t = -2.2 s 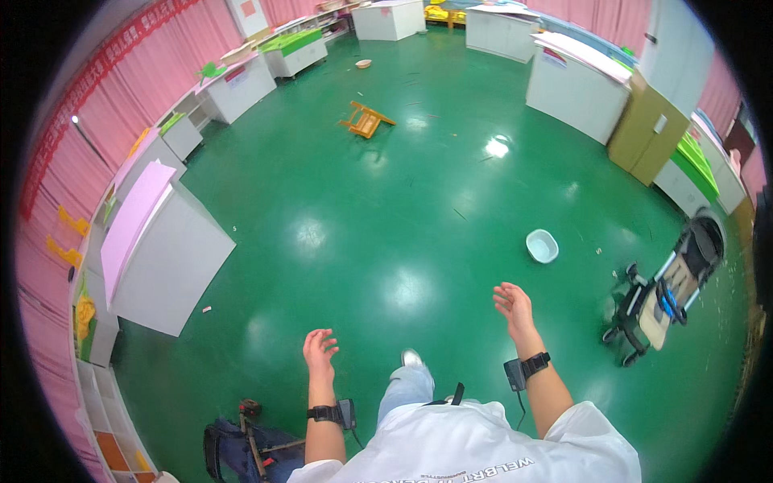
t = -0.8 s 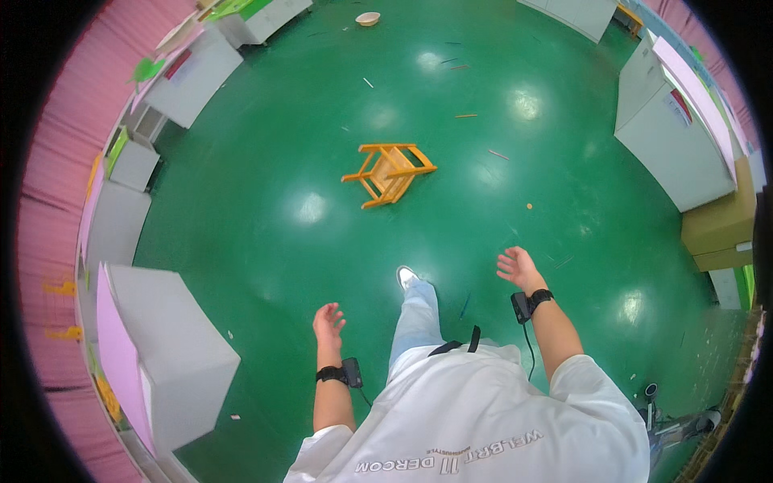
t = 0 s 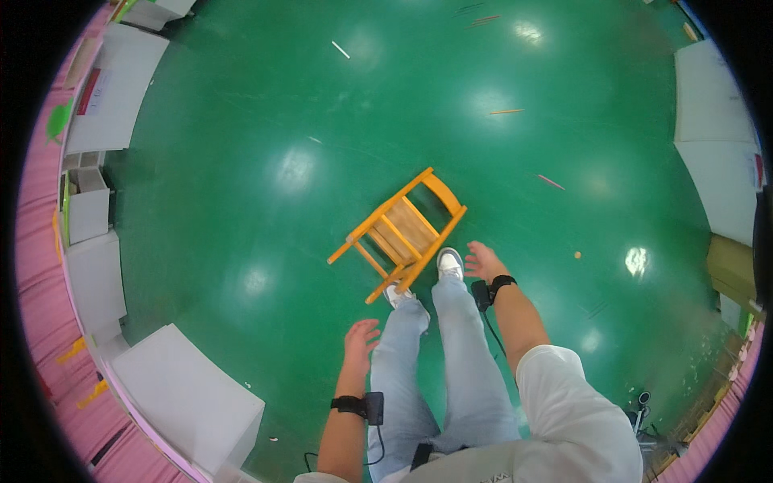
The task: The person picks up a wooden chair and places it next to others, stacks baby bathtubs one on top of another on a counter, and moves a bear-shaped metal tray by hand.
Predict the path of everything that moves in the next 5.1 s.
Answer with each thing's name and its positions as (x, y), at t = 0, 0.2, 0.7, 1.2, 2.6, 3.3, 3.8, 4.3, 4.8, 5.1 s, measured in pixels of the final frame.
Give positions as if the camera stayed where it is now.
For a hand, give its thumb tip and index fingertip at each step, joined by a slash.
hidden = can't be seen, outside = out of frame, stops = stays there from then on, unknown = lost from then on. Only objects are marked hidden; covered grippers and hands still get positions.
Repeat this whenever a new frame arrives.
small wooden chair: (401, 234) (401, 234) (402, 211) (431, 237) (652, 463) (690, 412) (708, 405) (715, 388) (725, 380) (729, 376)
left hand: (368, 324)/(371, 322) (367, 284)/(370, 283) (377, 259)/(387, 257) (342, 213)/(378, 222) (659, 421)/(661, 416) (697, 389)/(693, 388) (717, 382)/(709, 383) (714, 373)/(714, 373) (724, 368)/(723, 368) (728, 365)/(727, 365)
right hand: (471, 243)/(472, 248) (452, 219)/(457, 227) (447, 210)/(450, 211) (433, 273)/(442, 256) (616, 450)/(594, 442) (665, 403)/(663, 401) (691, 403)/(689, 401) (701, 397)/(700, 394) (713, 388)/(713, 386) (720, 383)/(720, 384)

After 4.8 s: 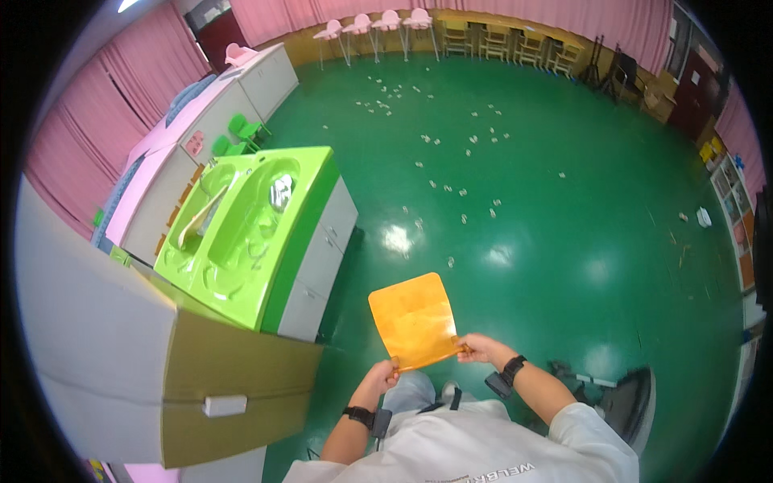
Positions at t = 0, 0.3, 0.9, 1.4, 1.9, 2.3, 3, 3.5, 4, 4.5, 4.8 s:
small wooden chair: (414, 324) (406, 237) (387, 129) (341, 100) (292, 99) (253, 110) (202, 156) (172, 199) (156, 239) (153, 274) (161, 280)
left hand: (395, 364)/(396, 365) (388, 270)/(389, 273) (376, 151)/(376, 152) (338, 116)/(339, 116) (297, 108)/(297, 108) (263, 114)/(263, 114) (214, 150)/(217, 149) (183, 184)/(188, 186) (159, 215)/(161, 225) (154, 249)/(158, 258) (161, 257)/(165, 262)
right hand: (457, 340)/(453, 343) (439, 245)/(443, 245) (414, 134)/(415, 135) (363, 96)/(363, 97) (310, 88)/(310, 91) (265, 95)/(266, 99) (204, 145)/(205, 146) (171, 192)/(170, 194) (154, 237)/(156, 238) (153, 269)/(154, 270) (160, 277)/(162, 278)

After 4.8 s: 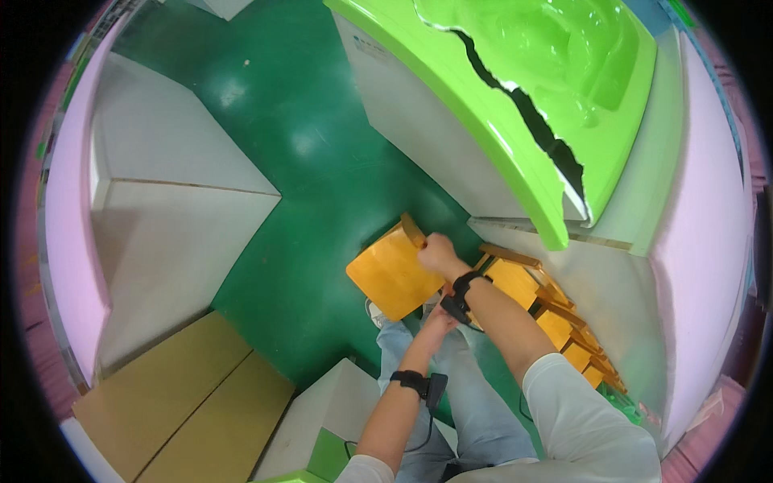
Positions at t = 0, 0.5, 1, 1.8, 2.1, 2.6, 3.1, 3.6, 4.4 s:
small wooden chair: (397, 269) (425, 251) (447, 233) (472, 265) (472, 265) (472, 265) (472, 265) hidden hidden
left hand: (457, 314)/(454, 293) (490, 273)/(490, 266) (473, 317)/(489, 297) (238, 300)/(265, 233) (251, 301)/(289, 261) (505, 430)/(526, 417) outside (611, 473)/(610, 474) outside
right hand: (422, 250)/(423, 249) (452, 226)/(453, 225) (484, 190)/(483, 188) (543, 286)/(525, 282) (578, 377)/(565, 358) outside outside outside outside

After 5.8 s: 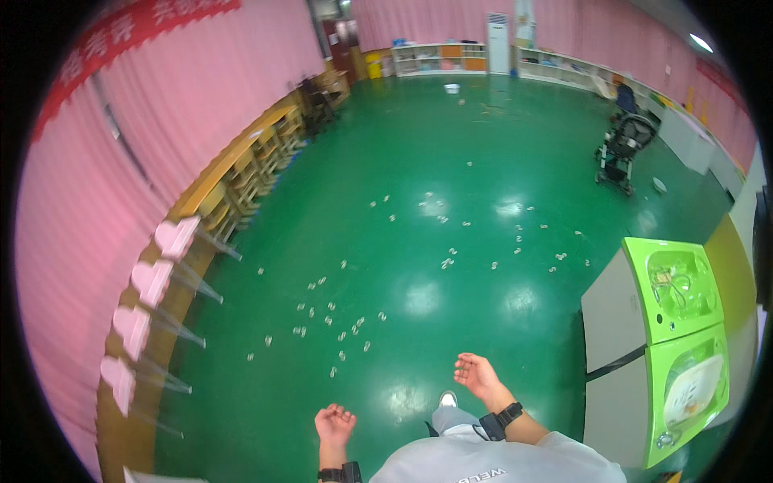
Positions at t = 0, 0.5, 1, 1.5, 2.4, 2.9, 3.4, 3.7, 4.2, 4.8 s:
left hand: (331, 409)/(333, 411) (347, 293)/(349, 293) (391, 182)/(390, 183) (440, 136)/(441, 136) (489, 92)/(489, 92) (500, 83)/(500, 84) (514, 79)/(514, 79) (528, 74)/(528, 75) (535, 70)/(535, 71) (548, 67)/(549, 68)
right hand: (467, 358)/(462, 357) (490, 260)/(486, 260) (501, 193)/(499, 193) (534, 151)/(532, 151) (541, 107)/(541, 107) (546, 89)/(545, 89) (552, 85)/(551, 86) (560, 82)/(560, 84) (565, 74)/(565, 75) (574, 73)/(574, 74)

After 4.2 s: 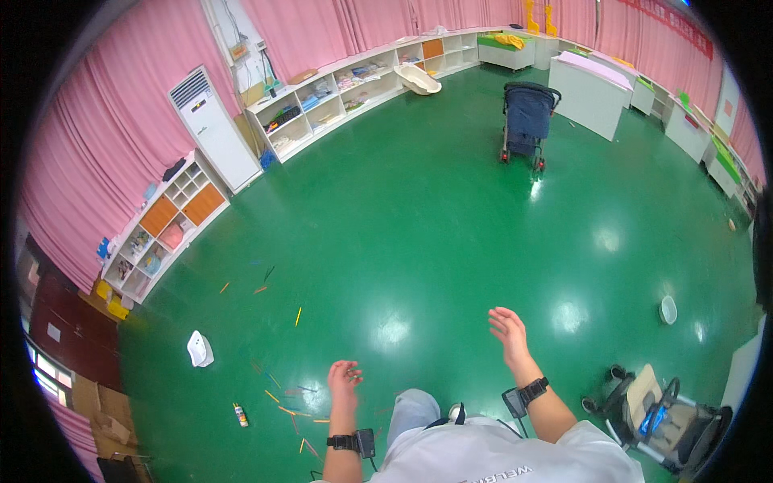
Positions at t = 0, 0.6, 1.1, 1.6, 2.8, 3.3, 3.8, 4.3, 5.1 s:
cream baby bathtub with cartoon print: (417, 80) (417, 80) (417, 80) (417, 80) (417, 80) (417, 80) (417, 80) (415, 84) (430, 65)
left hand: (345, 365)/(346, 364) (348, 188)/(351, 190) (351, 144)/(353, 146) (352, 117)/(354, 119) (372, 83)/(374, 85) (387, 69)/(385, 72) (388, 74)/(383, 75) (386, 75)/(387, 77) (399, 61)/(397, 64)
right hand: (503, 317)/(498, 310) (463, 173)/(462, 174) (442, 122)/(442, 127) (427, 94)/(428, 97) (438, 72)/(439, 75) (447, 74)/(447, 79) (446, 80)/(447, 85) (444, 98)/(443, 102) (454, 74)/(454, 76)

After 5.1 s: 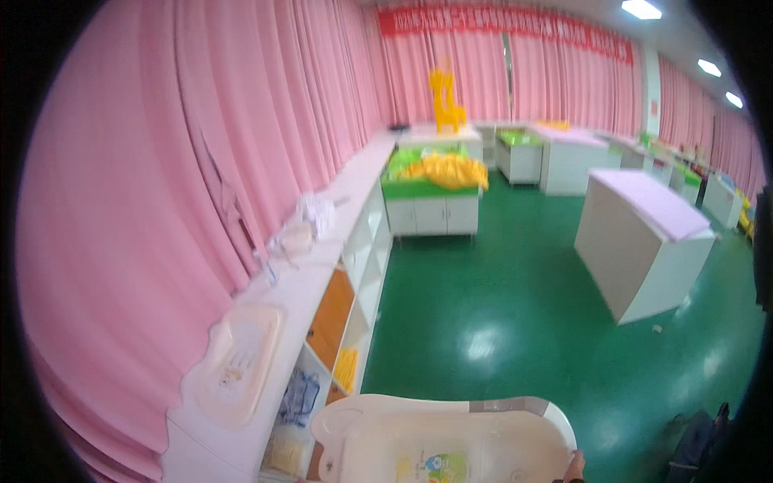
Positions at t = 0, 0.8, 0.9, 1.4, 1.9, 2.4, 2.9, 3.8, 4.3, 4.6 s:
cream baby bathtub with cartoon print: (444, 449) (477, 377) (476, 364) (494, 286) (499, 231) (513, 189) (521, 154) (546, 151) (570, 147) (583, 148)
left hand: (298, 479)/outside (341, 365)/(342, 374) (345, 352)/(345, 360) (389, 281)/(387, 291) (415, 242)/(416, 251) (445, 190)/(445, 195) (467, 158)/(469, 162) (506, 146)/(505, 149) (537, 138)/(536, 141) (555, 140)/(554, 142)
right hand: (575, 450)/(568, 448) (601, 395)/(592, 394) (598, 384)/(588, 385) (593, 309)/(587, 314) (582, 233)/(579, 239) (583, 205)/(581, 211) (575, 158)/(575, 163) (589, 166)/(588, 171) (611, 169)/(610, 174) (618, 169)/(618, 173)

